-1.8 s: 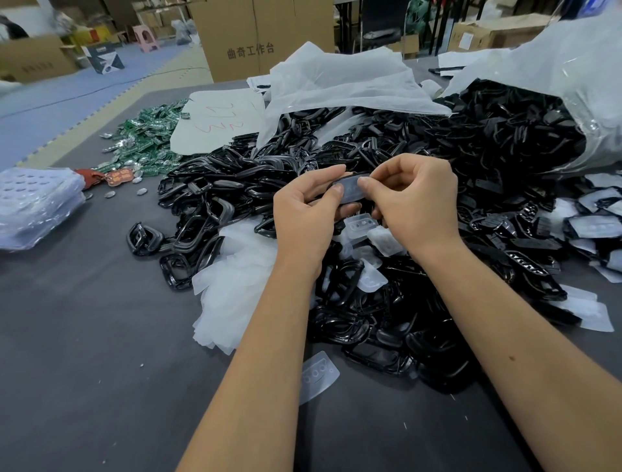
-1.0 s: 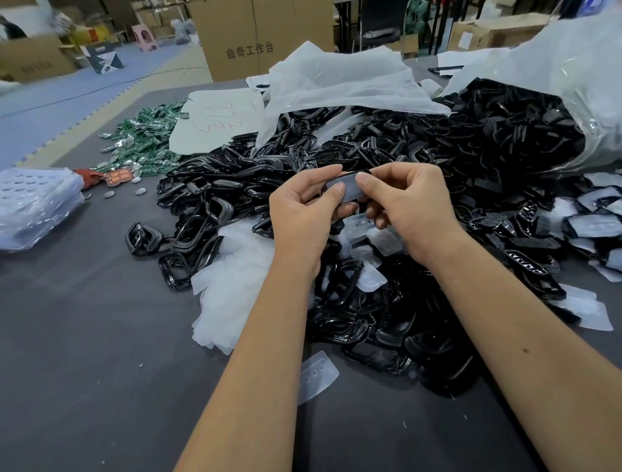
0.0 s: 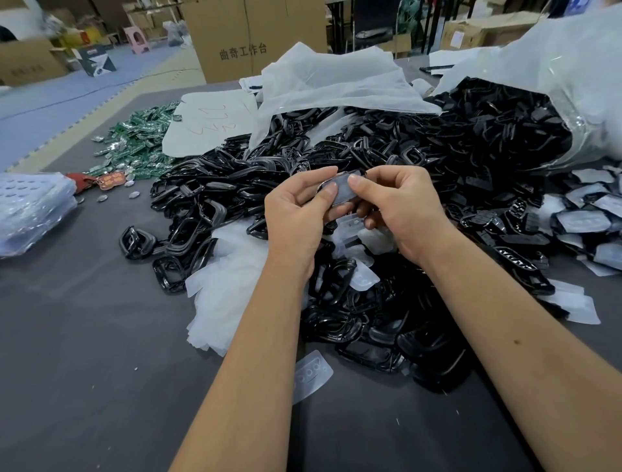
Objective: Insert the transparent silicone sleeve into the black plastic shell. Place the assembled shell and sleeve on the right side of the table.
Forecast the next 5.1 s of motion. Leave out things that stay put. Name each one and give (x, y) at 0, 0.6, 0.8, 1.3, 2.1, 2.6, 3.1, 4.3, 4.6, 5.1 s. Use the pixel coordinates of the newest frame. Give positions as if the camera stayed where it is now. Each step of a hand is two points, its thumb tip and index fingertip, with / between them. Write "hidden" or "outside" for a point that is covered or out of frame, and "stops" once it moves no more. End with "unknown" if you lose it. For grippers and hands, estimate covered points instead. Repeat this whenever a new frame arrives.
black plastic shell: (340, 187) (339, 188) (342, 191) (344, 191) (342, 191) (334, 172) (336, 177) (356, 181) (356, 183) (371, 180)
transparent silicone sleeve: (341, 189) (340, 189) (343, 192) (345, 192) (342, 192) hidden hidden hidden (362, 183) (373, 180)
left hand: (332, 190)/(337, 176) (331, 192)/(333, 183) (335, 193)/(340, 184) (338, 195)/(338, 186) (333, 193)/(338, 183) (298, 163)/(332, 180) (320, 176)/(330, 180) (341, 187)/(343, 172) (317, 196)/(336, 182) (355, 187)/(365, 188)
right hand: (351, 181)/(353, 193) (358, 175)/(350, 186) (356, 181)/(357, 188) (364, 176)/(354, 187) (353, 187)/(353, 173) (353, 174)/(351, 175) (354, 181)/(345, 175) (364, 164)/(350, 182) (352, 185)/(366, 169) (359, 181)/(370, 147)

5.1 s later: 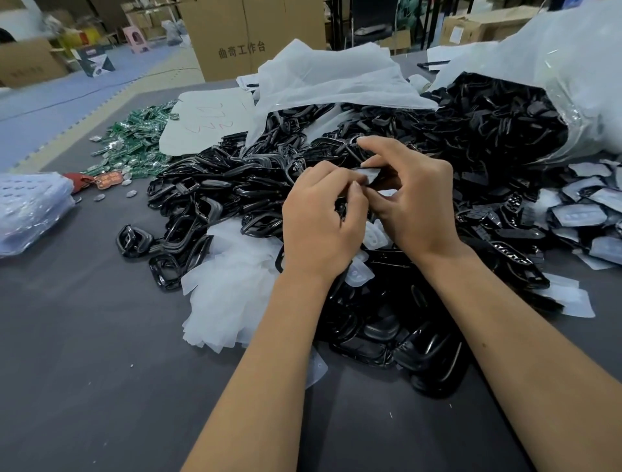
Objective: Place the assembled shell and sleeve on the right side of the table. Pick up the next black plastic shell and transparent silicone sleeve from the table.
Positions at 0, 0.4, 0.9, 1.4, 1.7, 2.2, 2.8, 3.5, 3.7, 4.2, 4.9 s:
black plastic shell: (365, 175) (386, 164) (617, 189) hidden hidden hidden hidden hidden hidden hidden hidden
transparent silicone sleeve: (367, 175) (386, 164) outside hidden hidden hidden hidden hidden hidden hidden hidden
black plastic shell: hidden hidden hidden hidden hidden hidden (320, 187) (359, 197) (356, 198) (346, 195) (339, 186)
left hand: (348, 183)/(359, 184) (371, 169)/(379, 164) (597, 191)/(596, 182) (458, 188)/(462, 186) (356, 218)/(360, 203) (336, 188)/(337, 189) (312, 212)/(329, 169) (336, 189)/(344, 188) (332, 192)/(342, 190) (327, 199)/(333, 182) (324, 196)/(332, 176)
right hand: (353, 176)/(364, 143) (365, 166)/(381, 145) outside/(620, 156) (493, 176)/(491, 158) (375, 206)/(380, 184) (372, 192)/(379, 175) (384, 184)/(391, 173) (428, 232)/(410, 226) (430, 235)/(422, 231) (394, 199)/(393, 192) (369, 176)/(375, 166)

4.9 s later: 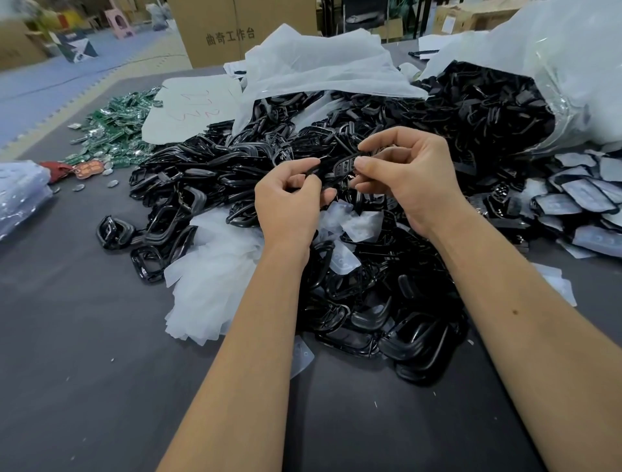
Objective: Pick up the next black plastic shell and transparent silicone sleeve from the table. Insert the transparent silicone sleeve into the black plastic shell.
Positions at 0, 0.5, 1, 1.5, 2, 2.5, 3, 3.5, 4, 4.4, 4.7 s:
black plastic shell: (326, 175) (334, 174) (332, 171) (331, 168) (293, 164) (300, 164) (309, 168) (316, 168) (315, 174) (326, 175) (331, 175)
transparent silicone sleeve: (343, 260) (343, 260) (343, 260) (343, 260) (344, 267) (342, 172) (344, 166) (354, 153) (328, 164) (334, 173) (335, 173)
left hand: (311, 185)/(319, 165) (321, 189)/(330, 163) (325, 185)/(326, 164) (330, 176)/(325, 165) (292, 166)/(286, 158) (300, 169)/(292, 161) (313, 170)/(307, 162) (314, 172)/(309, 162) (323, 171)/(316, 160) (326, 176)/(328, 158) (315, 183)/(332, 161)
right hand: (356, 164)/(362, 155) (347, 168)/(355, 168) (343, 171)/(350, 176) (341, 175)/(353, 167) (333, 267)/(329, 247) (346, 168)/(351, 166) (346, 160)/(369, 158) (341, 166)/(353, 158) (339, 164)/(339, 164) (336, 164)/(352, 164) (339, 160)/(354, 163)

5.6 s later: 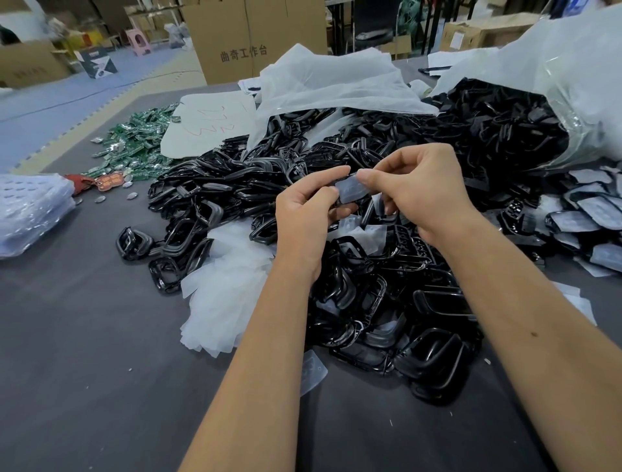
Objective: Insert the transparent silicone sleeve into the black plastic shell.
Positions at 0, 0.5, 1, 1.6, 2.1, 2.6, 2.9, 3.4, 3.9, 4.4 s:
black plastic shell: (348, 190) (347, 190) (346, 189) (346, 189) (349, 187) (348, 188) (347, 187) (349, 189) (338, 188) (343, 166)
left hand: (332, 196)/(350, 174) (339, 194)/(343, 179) (338, 193)/(340, 179) (338, 192)/(341, 180) (335, 189)/(341, 176) (340, 189)/(340, 180) (346, 192)/(339, 182) (340, 193)/(343, 183) (331, 191)/(330, 182) (320, 166)/(331, 172)
right hand: (357, 174)/(373, 181) (352, 177)/(367, 184) (352, 175)/(367, 181) (351, 173)/(369, 180) (353, 181)/(361, 183) (355, 183)/(357, 185) (361, 180)/(355, 189) (356, 180)/(354, 187) (383, 185)/(356, 151) (350, 178)/(349, 178)

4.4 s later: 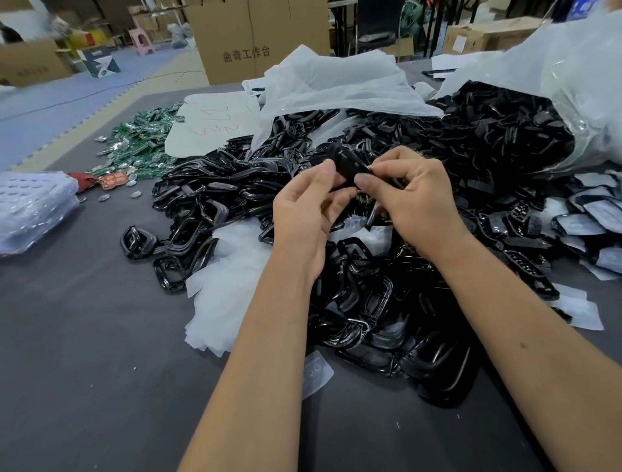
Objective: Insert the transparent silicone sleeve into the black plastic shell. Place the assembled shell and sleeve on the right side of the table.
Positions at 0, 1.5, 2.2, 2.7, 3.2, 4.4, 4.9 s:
black plastic shell: (350, 166) (354, 174) (355, 172) (346, 175) (353, 171) (361, 194) (452, 184)
left hand: (327, 167)/(338, 172) (344, 175)/(346, 182) (345, 177)/(344, 182) (337, 179)/(341, 176) (342, 174)/(346, 172) (351, 202)/(345, 197) (454, 186)/(447, 178)
right hand: (357, 179)/(356, 179) (368, 180)/(372, 165) (372, 182)/(366, 159) (363, 184)/(361, 174) (372, 185)/(364, 171) (360, 185)/(371, 196) (463, 179)/(483, 163)

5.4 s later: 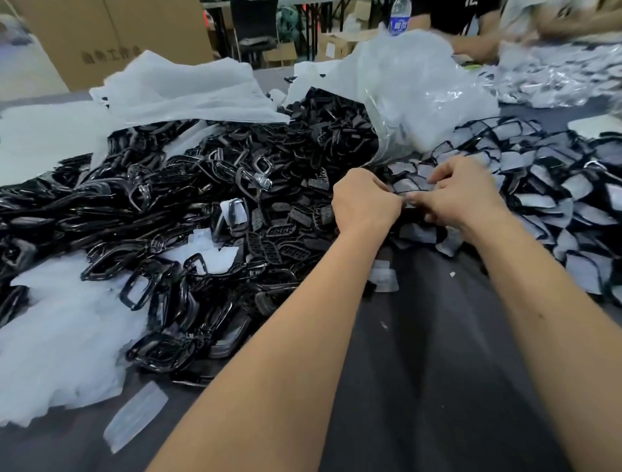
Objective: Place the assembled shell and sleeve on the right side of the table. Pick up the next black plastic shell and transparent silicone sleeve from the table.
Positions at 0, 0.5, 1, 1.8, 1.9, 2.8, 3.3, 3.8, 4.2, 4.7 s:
black plastic shell: hidden hidden hidden hidden hidden (160, 197) (183, 209) (183, 208) (183, 211) (183, 199)
black plastic button insert: hidden hidden hidden hidden hidden (246, 203) (205, 198) (208, 195) (227, 201) (205, 182)
left hand: (404, 193)/(391, 190) (321, 180)/(321, 186) (176, 218)/(183, 217) (196, 205)/(198, 205) (201, 197)/(198, 191) (136, 199)/(127, 197) (165, 191)/(170, 189) (157, 190)/(162, 195) (158, 193)/(163, 192) (180, 203)/(185, 171)
right hand: (401, 197)/(430, 182) (351, 172)/(364, 173) (245, 213)/(238, 189) (246, 212)/(252, 205) (231, 209)/(238, 199) (235, 190)/(245, 195) (213, 205)/(210, 191) (214, 204)/(196, 189) (219, 192)/(224, 185) (204, 188)/(208, 176)

